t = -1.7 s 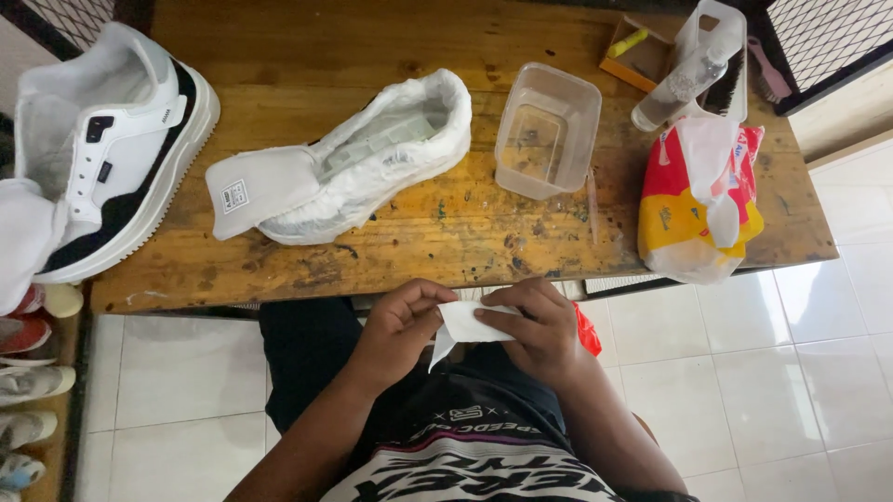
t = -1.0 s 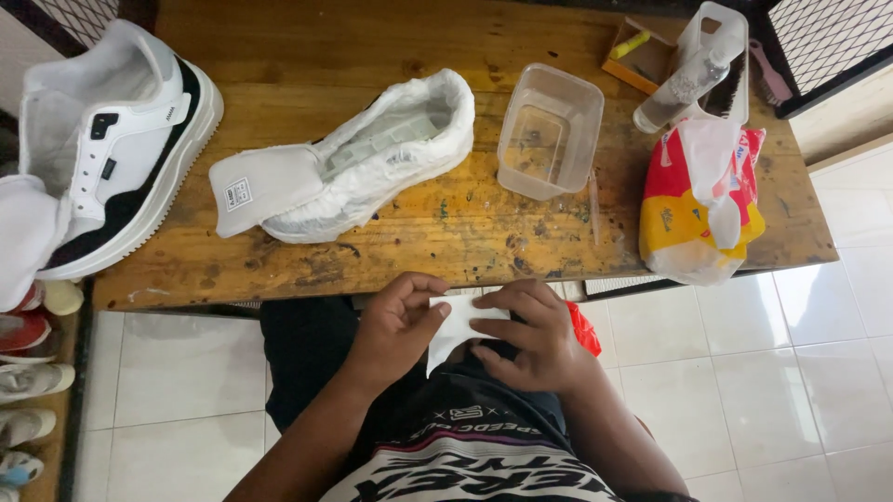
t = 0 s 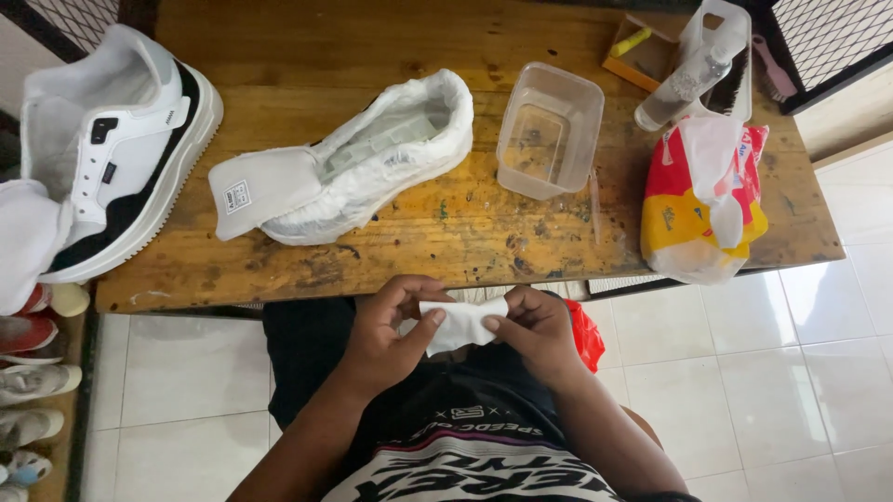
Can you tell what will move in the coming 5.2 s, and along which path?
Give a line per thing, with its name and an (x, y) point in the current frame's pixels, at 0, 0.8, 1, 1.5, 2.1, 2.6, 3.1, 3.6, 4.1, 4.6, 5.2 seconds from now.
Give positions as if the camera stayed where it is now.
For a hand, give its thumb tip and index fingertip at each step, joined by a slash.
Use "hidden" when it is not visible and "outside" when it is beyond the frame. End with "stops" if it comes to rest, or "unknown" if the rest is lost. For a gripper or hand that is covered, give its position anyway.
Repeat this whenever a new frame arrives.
white tissue sheet: (462, 321) (473, 321) (473, 315) (461, 320) (455, 321) (460, 306) (447, 309) (441, 308) (443, 309) (448, 303) (453, 300)
left hand: (439, 312)/(442, 283) (461, 314)/(476, 284) (444, 310)/(466, 294) (433, 302)/(451, 293) (430, 299)/(448, 291) (443, 302)/(448, 297) (421, 291)/(422, 290) (420, 290)/(421, 289) (420, 291)/(420, 288) (419, 295)/(414, 281) (440, 301)/(440, 295)
right hand: (485, 321)/(497, 321) (500, 310)/(509, 311) (505, 305)/(514, 305) (490, 299)/(499, 299) (471, 308)/(484, 308) (480, 303)/(495, 298) (477, 314)/(483, 286) (480, 311)/(493, 298) (478, 310)/(483, 304) (481, 303)/(488, 297) (488, 296)/(496, 285)

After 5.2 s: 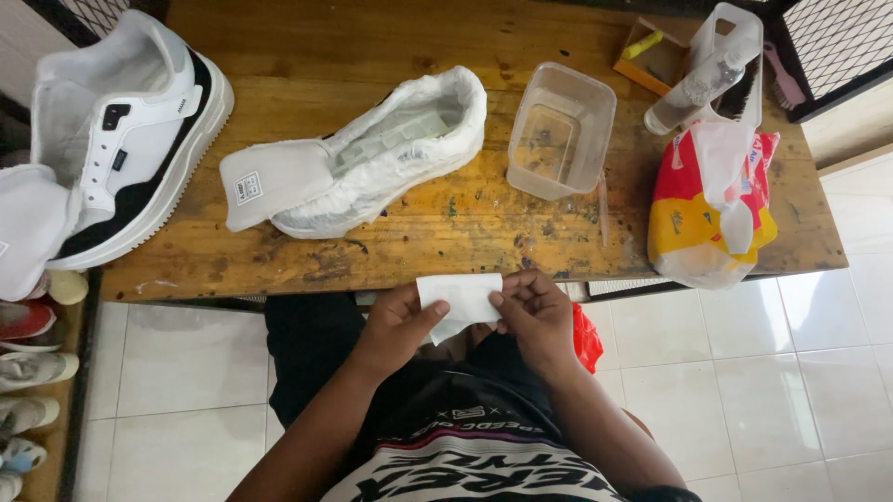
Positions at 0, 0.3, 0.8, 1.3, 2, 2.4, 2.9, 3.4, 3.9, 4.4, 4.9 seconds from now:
white tissue sheet: (459, 300) (456, 317) (459, 333) (467, 358) (472, 336) (470, 339) (460, 326) (462, 323) (438, 317) (427, 187) (415, 104)
left hand: (447, 300)/(447, 294) (446, 294)/(451, 308) (452, 316)/(446, 340) (458, 339)/(454, 357) (473, 331)/(474, 339) (444, 313)/(452, 314) (426, 301)/(434, 298) (451, 314)/(450, 318) (451, 314)/(446, 289) (376, 198)/(376, 191) (352, 127)/(353, 125)
right hand: (495, 297)/(503, 285) (498, 296)/(508, 274) (499, 299)/(498, 274) (469, 330)/(472, 328) (469, 340)/(476, 331) (483, 330)/(490, 330) (500, 313)/(505, 335) (475, 337)/(491, 304) (459, 297)/(451, 290) (484, 166)/(490, 156) (470, 87)/(478, 79)

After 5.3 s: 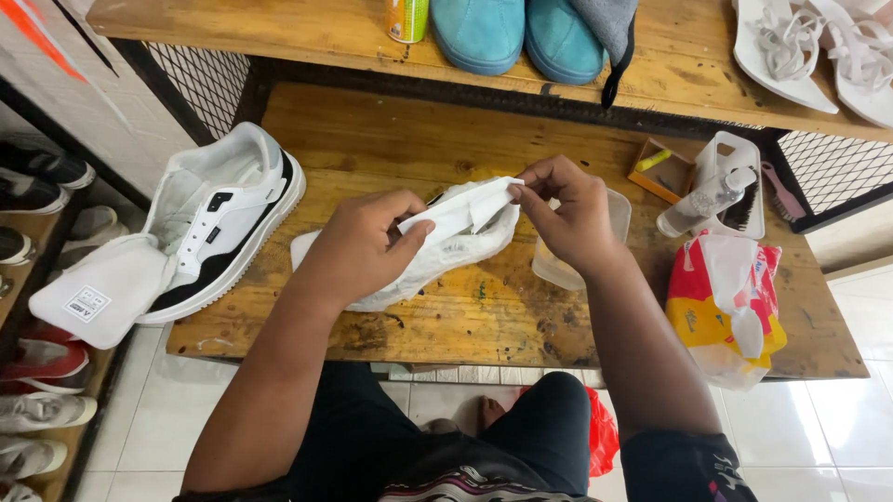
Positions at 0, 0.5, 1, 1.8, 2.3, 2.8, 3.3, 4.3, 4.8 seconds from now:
white tissue sheet: (465, 206) (457, 206) (454, 217) (451, 214) (455, 209) (452, 210) (448, 208) (438, 206) (438, 208)
left hand: (424, 230)/(423, 225) (416, 225)/(416, 223) (409, 237)/(411, 233) (408, 232)/(409, 229) (415, 229)/(414, 227) (411, 226)/(410, 222) (407, 227)/(404, 224) (403, 216)/(401, 215) (404, 216)/(401, 217)
right hand: (519, 187)/(523, 183) (500, 193)/(508, 188) (490, 206)/(487, 195) (492, 204)/(492, 198) (485, 209)/(489, 192) (482, 212)/(484, 202) (481, 205)/(481, 195) (461, 200)/(471, 196) (458, 196)/(466, 197)

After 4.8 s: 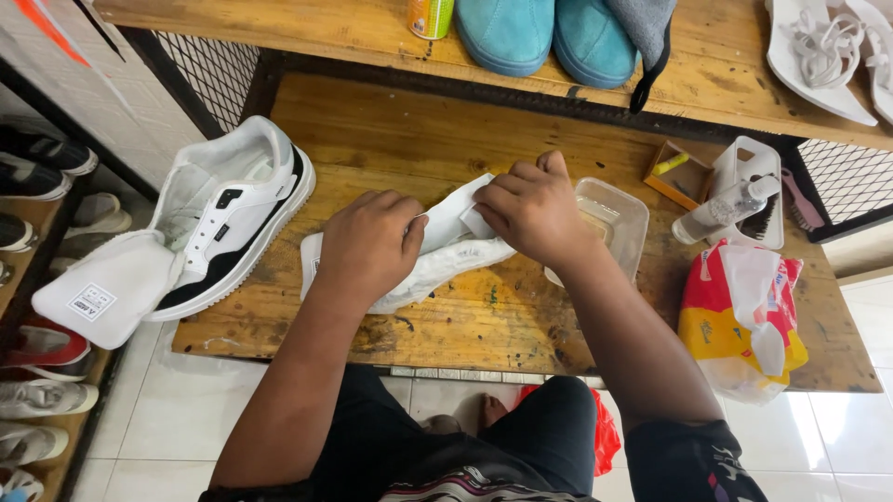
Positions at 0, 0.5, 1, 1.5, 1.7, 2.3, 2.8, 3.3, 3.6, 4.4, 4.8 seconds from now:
left hand: (420, 220)/(416, 220) (425, 225)/(419, 218) (443, 219)/(442, 204) (424, 214)/(433, 211) (422, 217)/(429, 215) (446, 215)/(450, 216) (459, 223)/(460, 201) (416, 238)/(429, 225) (416, 239)/(431, 223) (442, 224)/(430, 222) (434, 235)/(426, 216)
right hand: (476, 200)/(484, 201) (480, 191)/(489, 191) (480, 196)/(484, 194) (475, 196)/(469, 197) (475, 201)/(469, 195) (475, 207)/(470, 195) (478, 205)/(472, 197) (472, 210)/(469, 195) (468, 212)/(468, 192) (477, 198)/(470, 181) (482, 209)/(474, 176)

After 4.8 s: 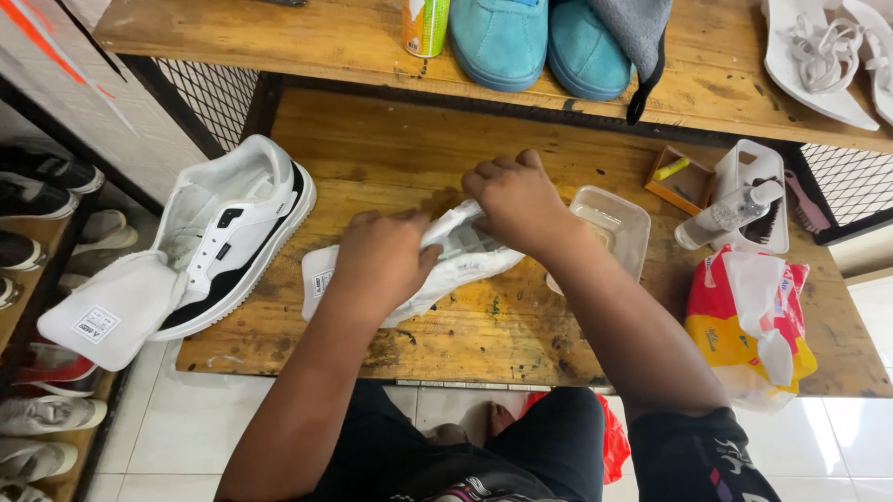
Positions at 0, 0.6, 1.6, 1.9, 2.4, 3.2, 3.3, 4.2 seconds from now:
translucent toothbrush: hidden hidden hidden hidden (646, 308) (666, 295) (680, 288) (639, 275)
left hand: (435, 253)/(427, 234) (313, 328)/(320, 319) (313, 336)/(299, 314) (312, 334)/(301, 312) (304, 341)/(311, 339) (312, 343)/(320, 342) (313, 343)/(319, 343) (574, 437)/(561, 436)
right hand: (483, 224)/(474, 191) (559, 271)/(560, 247) (472, 274)/(474, 201) (496, 267)/(506, 194) (660, 315)/(671, 314) (679, 322)/(682, 309) (690, 316)/(692, 306) (650, 291)/(641, 275)

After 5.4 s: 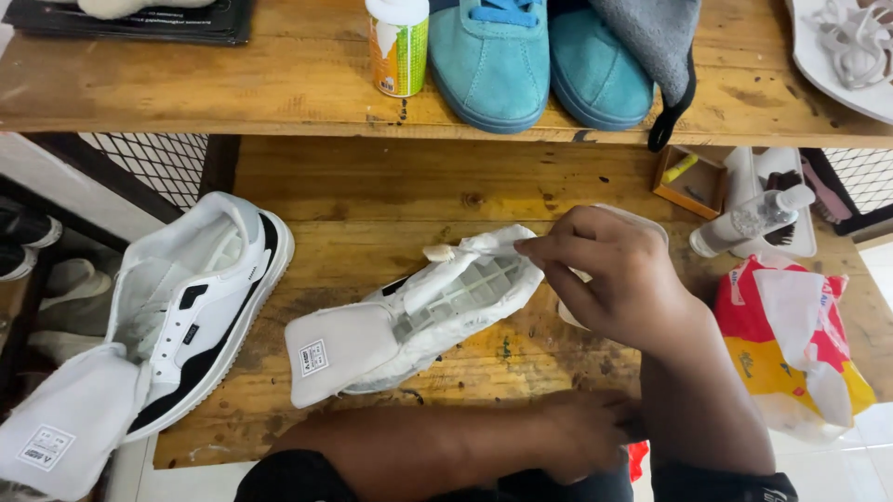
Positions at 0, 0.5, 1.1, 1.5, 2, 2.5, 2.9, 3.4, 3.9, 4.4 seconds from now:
translucent toothbrush: (505, 250) (507, 252) (484, 275) (487, 285) (483, 294) (664, 232) (615, 226) (604, 234) (573, 256) (519, 260)
left hand: (589, 462)/(611, 461) (602, 459)/(618, 440) (624, 437)/(630, 421) (620, 434)/(640, 419) (623, 438)/(638, 427) (610, 452)/(610, 435) (595, 458)/(583, 454) (599, 458)/(591, 456) (605, 446)/(615, 428) (612, 449)/(616, 435)
right hand: (543, 251)/(523, 252) (525, 260)/(501, 258) (522, 286)/(494, 273) (514, 295)/(494, 289) (508, 307)/(489, 299) (673, 223)/(680, 231) (616, 224)/(643, 243) (606, 225)/(619, 237) (594, 289)/(581, 266) (549, 272)/(525, 260)

